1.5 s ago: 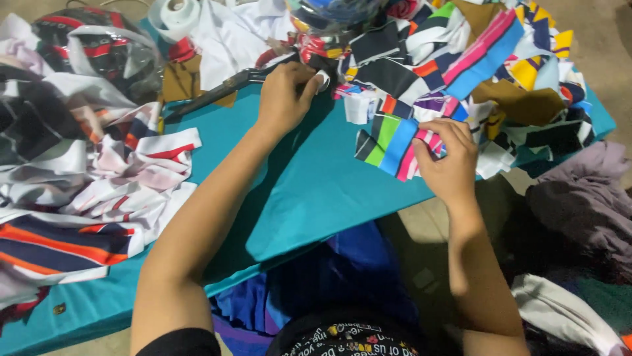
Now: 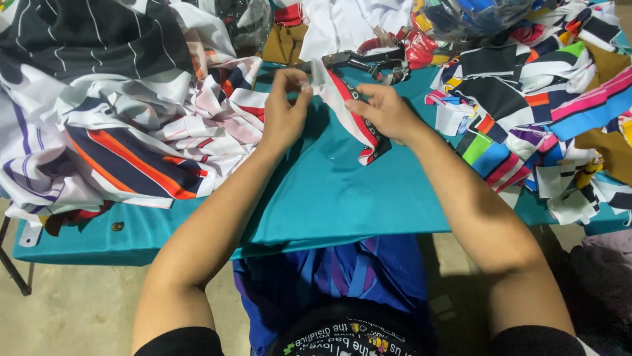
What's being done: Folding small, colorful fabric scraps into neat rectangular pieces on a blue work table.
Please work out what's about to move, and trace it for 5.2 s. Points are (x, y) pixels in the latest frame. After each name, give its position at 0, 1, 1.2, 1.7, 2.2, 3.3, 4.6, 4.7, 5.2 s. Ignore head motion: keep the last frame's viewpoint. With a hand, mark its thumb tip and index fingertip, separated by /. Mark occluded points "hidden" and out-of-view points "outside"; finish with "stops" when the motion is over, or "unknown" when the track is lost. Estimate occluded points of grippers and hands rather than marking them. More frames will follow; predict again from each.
black, red and white fabric strip: (350, 111) (330, 106) (326, 99) (346, 112) (392, 79) (409, 96) (341, 109) (342, 108) (395, 81)
left hand: (310, 86)/(305, 79) (293, 70)/(303, 99) (287, 69)/(297, 98) (305, 76)/(311, 86) (343, 114)/(346, 109) (373, 117)/(375, 118) (311, 75)/(330, 49) (304, 73)/(335, 62) (373, 153)/(384, 142)
right hand: (346, 104)/(346, 102) (345, 103)/(348, 100) (342, 98)/(339, 92) (383, 116)/(369, 111) (401, 12)/(398, 12) (416, 48)/(411, 51) (341, 128)/(338, 103) (348, 133)/(338, 122) (413, 28)/outside

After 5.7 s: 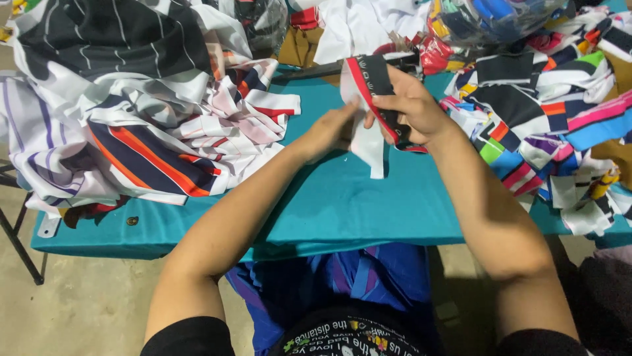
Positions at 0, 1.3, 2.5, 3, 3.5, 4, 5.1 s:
black, red and white fabric strip: (371, 97) (341, 97) (349, 114) (352, 110) (355, 120) (356, 120) (350, 117)
left hand: (356, 98)/(371, 124) (315, 69)/(316, 87) (361, 118)/(358, 97) (343, 104)/(346, 99) (352, 111)/(359, 97) (352, 109)/(357, 104) (348, 107)/(350, 103)
right hand: (373, 100)/(358, 78) (360, 103)/(359, 100) (359, 105)/(357, 111) (359, 112)/(361, 106) (355, 116)/(358, 103) (363, 102)/(366, 111) (367, 96)/(366, 92)

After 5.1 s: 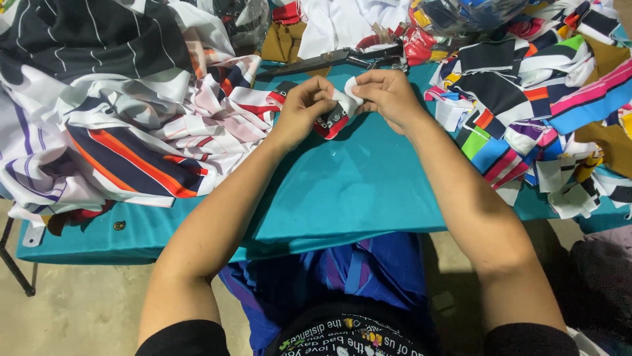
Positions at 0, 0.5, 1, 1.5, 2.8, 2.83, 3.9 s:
black, red and white fabric strip: (336, 112) (335, 106) (346, 101) (353, 113) (359, 118) (359, 119) (368, 111)
left hand: (333, 102)/(335, 97) (334, 94)/(337, 83) (341, 99)/(338, 86) (315, 119)/(314, 123) (306, 133)/(300, 133) (306, 134)/(300, 134) (309, 140)/(309, 118)
right hand: (352, 90)/(351, 86) (347, 91)/(344, 90) (364, 81)/(364, 81) (405, 88)/(403, 88) (423, 88)/(420, 91) (423, 88)/(419, 91) (428, 76)/(430, 75)

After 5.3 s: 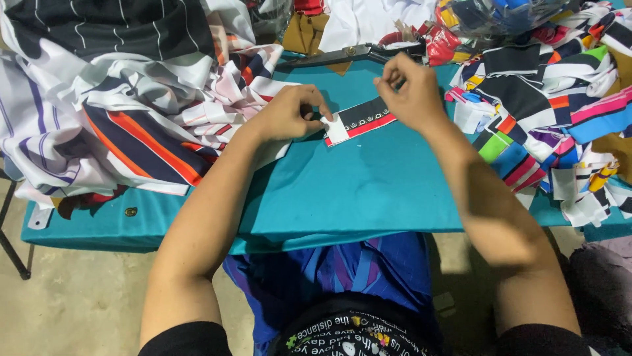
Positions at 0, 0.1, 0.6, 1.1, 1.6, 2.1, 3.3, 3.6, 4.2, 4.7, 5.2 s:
black, red and white fabric strip: (361, 121) (360, 120) (359, 120) (361, 121) (357, 122) (358, 118) (360, 102) (348, 109) (343, 109) stops
left hand: (324, 126)/(333, 122) (325, 127)/(333, 124) (323, 127)/(332, 127) (323, 129)/(329, 130) (336, 130)/(320, 130) (338, 132)/(346, 111) (333, 106)/(322, 105) (329, 106)/(330, 111) (328, 109)/(336, 113) stops
right hand: (376, 80)/(386, 81) (375, 83)/(384, 85) (385, 71)/(385, 85) (384, 76)/(394, 84) (374, 100)/(386, 102) (376, 93)/(377, 93) (388, 84)/(387, 84) (356, 98)/(361, 101) (334, 117)/(345, 114) (341, 107)/(345, 115) (343, 108)/(339, 112)

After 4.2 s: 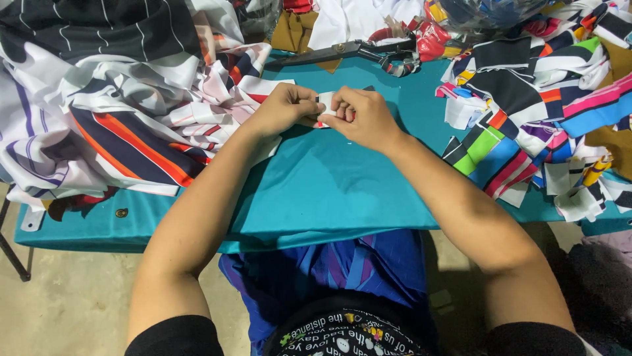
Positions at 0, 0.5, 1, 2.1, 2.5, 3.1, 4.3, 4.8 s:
black, red and white fabric strip: (334, 107) (333, 109) (332, 109) (345, 107) (343, 99) (343, 97) (358, 110) (358, 109)
left hand: (319, 108)/(328, 111) (318, 108)/(326, 110) (319, 105)/(328, 107) (322, 107)/(329, 101) (315, 97)/(319, 88) (314, 98)/(314, 97) (332, 132)/(345, 116) (330, 133)/(351, 118)
right hand: (325, 115)/(336, 112) (331, 105)/(336, 113) (333, 106)/(330, 110) (351, 103)/(350, 100) (363, 95)/(359, 93) (371, 90)/(372, 85) (384, 90)/(376, 85) (384, 87)/(381, 80)

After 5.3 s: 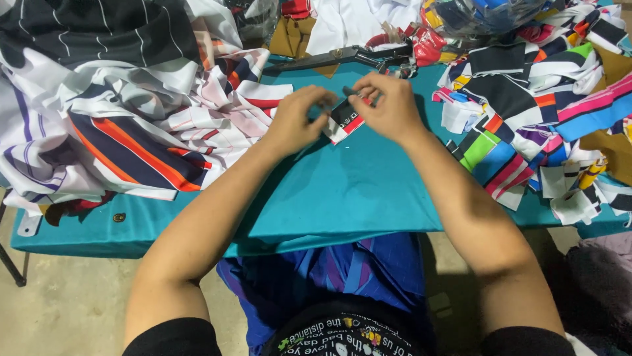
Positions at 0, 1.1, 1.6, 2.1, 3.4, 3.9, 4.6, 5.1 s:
black, red and white fabric strip: (346, 117) (342, 123) (341, 124) (338, 115) (345, 108) (345, 118) (346, 103) (319, 106)
left hand: (327, 116)/(337, 101) (322, 114)/(326, 105) (329, 126)/(334, 95) (337, 119)/(338, 120) (334, 112)/(337, 108) (339, 118)/(337, 115) (337, 95)/(330, 93) (329, 102)/(322, 90)
right hand: (355, 98)/(355, 91) (359, 96)/(361, 100) (349, 108)/(351, 111) (345, 100)/(347, 97) (351, 100)/(347, 98) (344, 107)/(337, 101) (350, 98)/(349, 91) (334, 114)/(328, 96)

